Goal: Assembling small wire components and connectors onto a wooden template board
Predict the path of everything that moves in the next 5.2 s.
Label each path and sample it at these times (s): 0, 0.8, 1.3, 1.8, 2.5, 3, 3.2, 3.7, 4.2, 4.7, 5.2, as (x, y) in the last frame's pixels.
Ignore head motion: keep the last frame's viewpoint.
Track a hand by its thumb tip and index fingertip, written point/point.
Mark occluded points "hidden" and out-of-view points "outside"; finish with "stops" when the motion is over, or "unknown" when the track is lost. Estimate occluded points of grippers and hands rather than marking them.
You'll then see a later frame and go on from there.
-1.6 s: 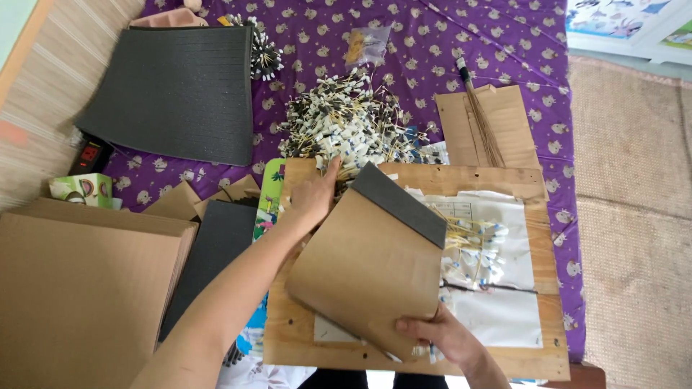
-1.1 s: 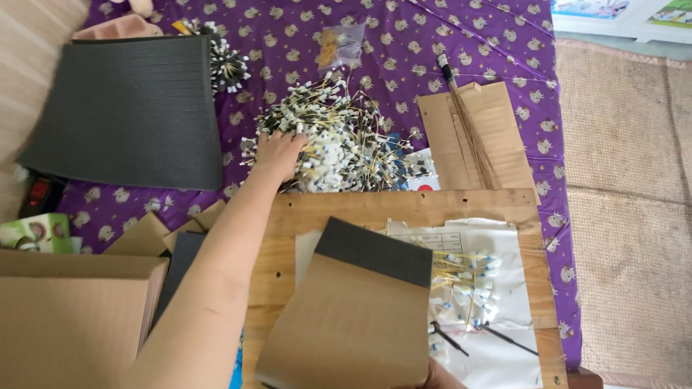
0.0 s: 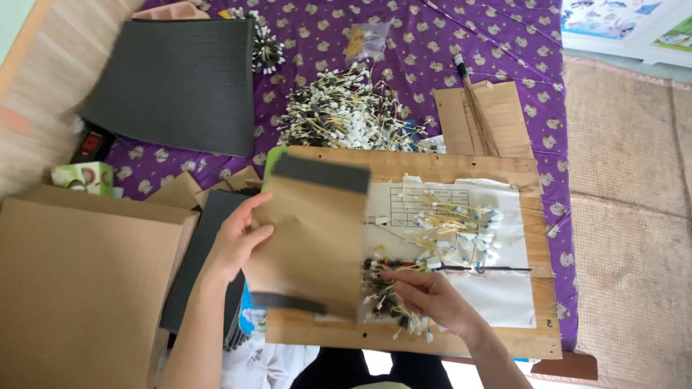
brown backing sheet with black foam strips: (310, 238) (328, 202) stops
yellow wire with white connectors: (391, 272) (399, 234) (405, 232) (408, 228) (411, 225) (415, 223) (415, 224) (411, 243) (406, 255) (411, 271) (416, 272)
small black foam piece: hidden hidden hidden (401, 241) (406, 232) (406, 230) (407, 229) (403, 239) (402, 255) (409, 270) hidden
left hand: (270, 227)/(272, 195) (330, 289)/(332, 279) (337, 318)/(330, 303) (400, 250)/(393, 243) (408, 240)/(402, 237) (410, 226)/(402, 233) (412, 222)/(400, 234) (383, 224)/(405, 238) (414, 267)/(400, 234) (413, 287)/(415, 232) (413, 271)/(419, 264)
right hand: (398, 287)/(381, 275) (405, 247)/(405, 243) (413, 240)/(410, 239) (418, 234)/(414, 230) (422, 227)/(419, 228) (426, 225)/(420, 226) (424, 224)/(420, 225) (416, 254)/(414, 253) (418, 261)/(416, 260) (420, 271)/(415, 272) (465, 251)/(455, 243)

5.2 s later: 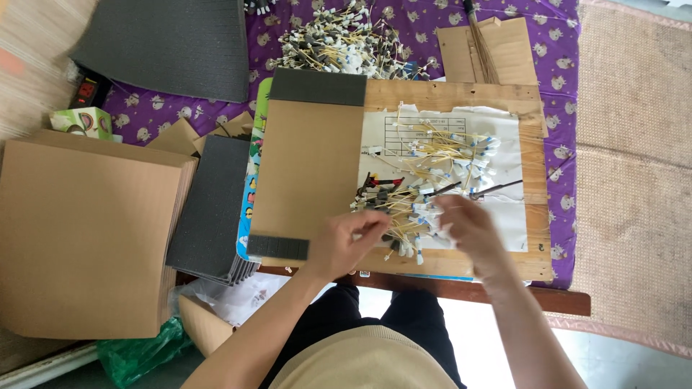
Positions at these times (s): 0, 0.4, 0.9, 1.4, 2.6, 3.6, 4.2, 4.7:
yellow wire with white connectors: hidden (478, 234) (385, 183) (380, 184) (385, 183) (387, 181) (385, 185) (388, 193)
small black foam piece: hidden hidden hidden hidden (375, 194) (382, 188) (380, 177) (380, 192)
left hand: (385, 228)/(392, 221) (408, 234)/(417, 228) (379, 188)/(377, 178) (298, 239)/(304, 223) (376, 204)/(368, 201) (384, 191)/(376, 195) (344, 167)/(381, 181) (381, 199)/(366, 164)
right hand: (441, 207)/(432, 201) (520, 180)/(498, 178) (392, 190)/(389, 186) (382, 186)/(381, 184) (394, 188)/(387, 183) (397, 185)/(388, 180) (395, 189)/(395, 194) (398, 197)/(393, 198)

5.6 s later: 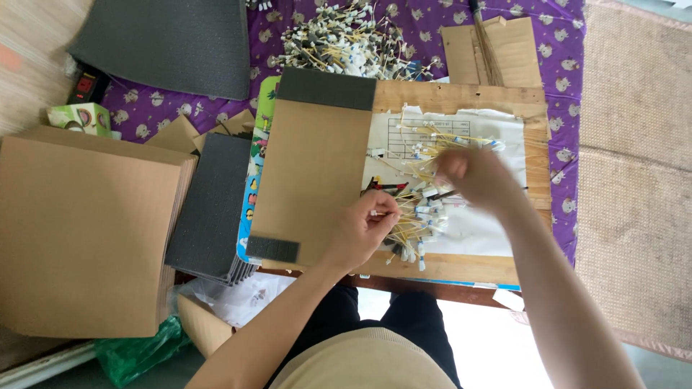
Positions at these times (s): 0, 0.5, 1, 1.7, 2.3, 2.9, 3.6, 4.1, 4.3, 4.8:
small bunch of yellow wires with connectors: hidden hidden (483, 74) (413, 171) (375, 179) (403, 173) (410, 171) (412, 169) (412, 171) (408, 174)
small black foam piece: hidden hidden hidden hidden (329, 240) (388, 193) (393, 189) (396, 191) (391, 187) (389, 188)
left hand: (397, 216)/(396, 206) (365, 218)/(369, 204) (281, 261)/(287, 232) (299, 292)/(271, 285) (323, 253)/(318, 250) (390, 199)/(383, 199) (388, 195)/(390, 216) (381, 181)/(393, 180) (399, 200)/(383, 174) (388, 201)/(373, 156)
right hand: (445, 165)/(435, 164) (452, 152)/(452, 143) (482, 89)/(500, 112) (409, 177)/(406, 176) (383, 190)/(384, 186) (400, 180)/(398, 176) (406, 179)/(405, 176) (403, 182)/(406, 180) (403, 184)/(402, 183) (400, 189)/(403, 187)

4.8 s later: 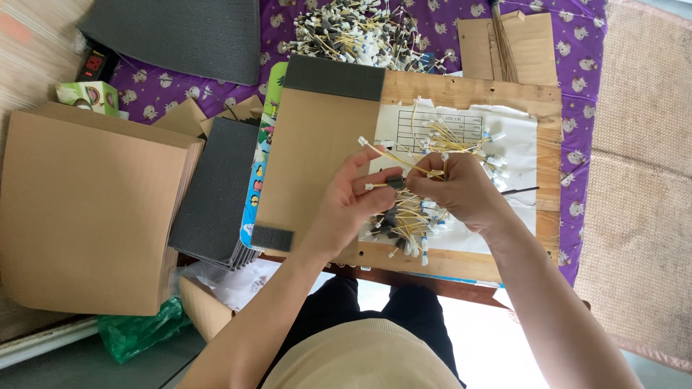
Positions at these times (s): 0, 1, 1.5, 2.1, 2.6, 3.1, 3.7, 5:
small bunch of yellow wires with connectors: (416, 170) (396, 184) (401, 177) (422, 186) (419, 183) (422, 179) (422, 180) (416, 186)
small black foam piece: (396, 183) (437, 229) (444, 223) (475, 226) (476, 224) (461, 229) (446, 244) (440, 246)
small black foam piece: hidden hidden hidden (372, 202) (393, 187) (395, 186) (395, 187) hidden
left hand: (395, 196)/(382, 149) (282, 258)/(289, 236) (287, 276)/(262, 272) (373, 207)/(364, 194) (393, 190)/(385, 192) (396, 192)/(394, 207) (384, 176)/(401, 174) (399, 202)/(393, 186)
right hand: (407, 184)/(410, 183) (397, 191)/(394, 192) (403, 180)/(403, 178) (425, 185)/(420, 175) (422, 188)/(427, 183) (424, 179)/(415, 172) (420, 177)/(417, 176) (423, 183)/(414, 193)

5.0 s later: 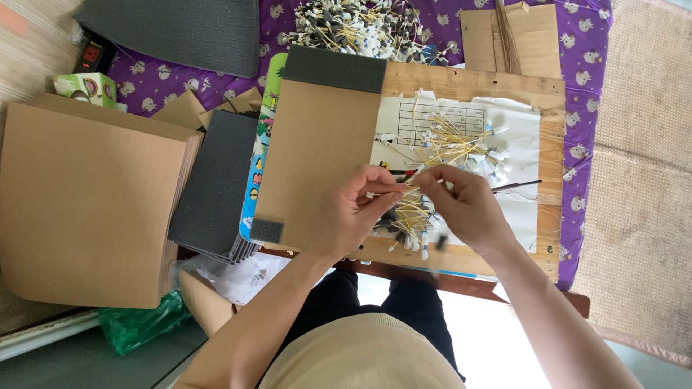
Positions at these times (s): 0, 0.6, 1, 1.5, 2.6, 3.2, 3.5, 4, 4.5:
small bunch of yellow wires with connectors: (417, 182) (408, 185) (389, 173) (407, 176) (404, 173) (407, 175) (403, 181) (400, 189) (404, 198)
small black foam piece: hidden hidden hidden hidden (393, 181) (396, 181) (393, 169) (389, 188) (393, 198)
left hand: (400, 197)/(394, 181) (417, 200)/(412, 176) (375, 170)/(373, 171) (263, 244)/(276, 239) (391, 188)/(384, 187) (393, 178)/(389, 192) (365, 160)/(392, 174) (396, 199)/(382, 166) (395, 209)/(384, 163)
right hand: (424, 178)/(415, 188) (409, 183)/(395, 155) (401, 178)/(397, 175) (407, 181)/(404, 177) (408, 178)/(404, 173) (411, 177)/(408, 174) (407, 179)/(406, 182) (407, 190)/(403, 191) (412, 200)/(408, 204)

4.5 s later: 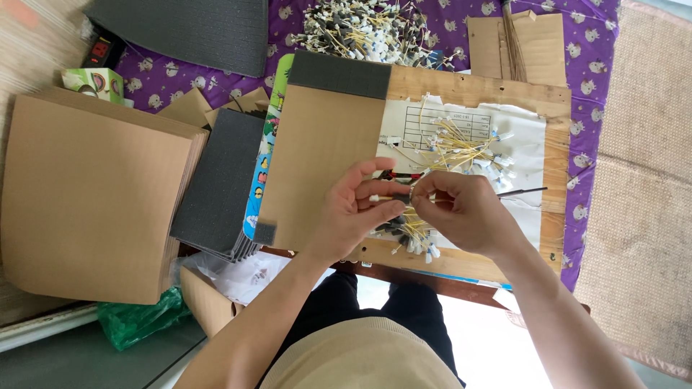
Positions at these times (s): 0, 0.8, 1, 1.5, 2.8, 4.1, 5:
small bunch of yellow wires with connectors: hidden hidden hidden (434, 151) (442, 149) (445, 177) (447, 183)
small black foam piece: hidden hidden hidden hidden hidden (301, 212) (395, 191)
left hand: (405, 209)/(394, 163) (387, 209)/(389, 204) (354, 209)/(352, 205) (265, 240)/(267, 224) (263, 242)/(261, 240) (300, 227)/(287, 222) (409, 204)/(391, 188)
right hand: (420, 201)/(417, 205) (413, 176)/(428, 161) (411, 171)/(420, 167) (422, 141)/(422, 132) (437, 143)/(430, 136) (422, 174)/(428, 174) (451, 192)/(453, 186)

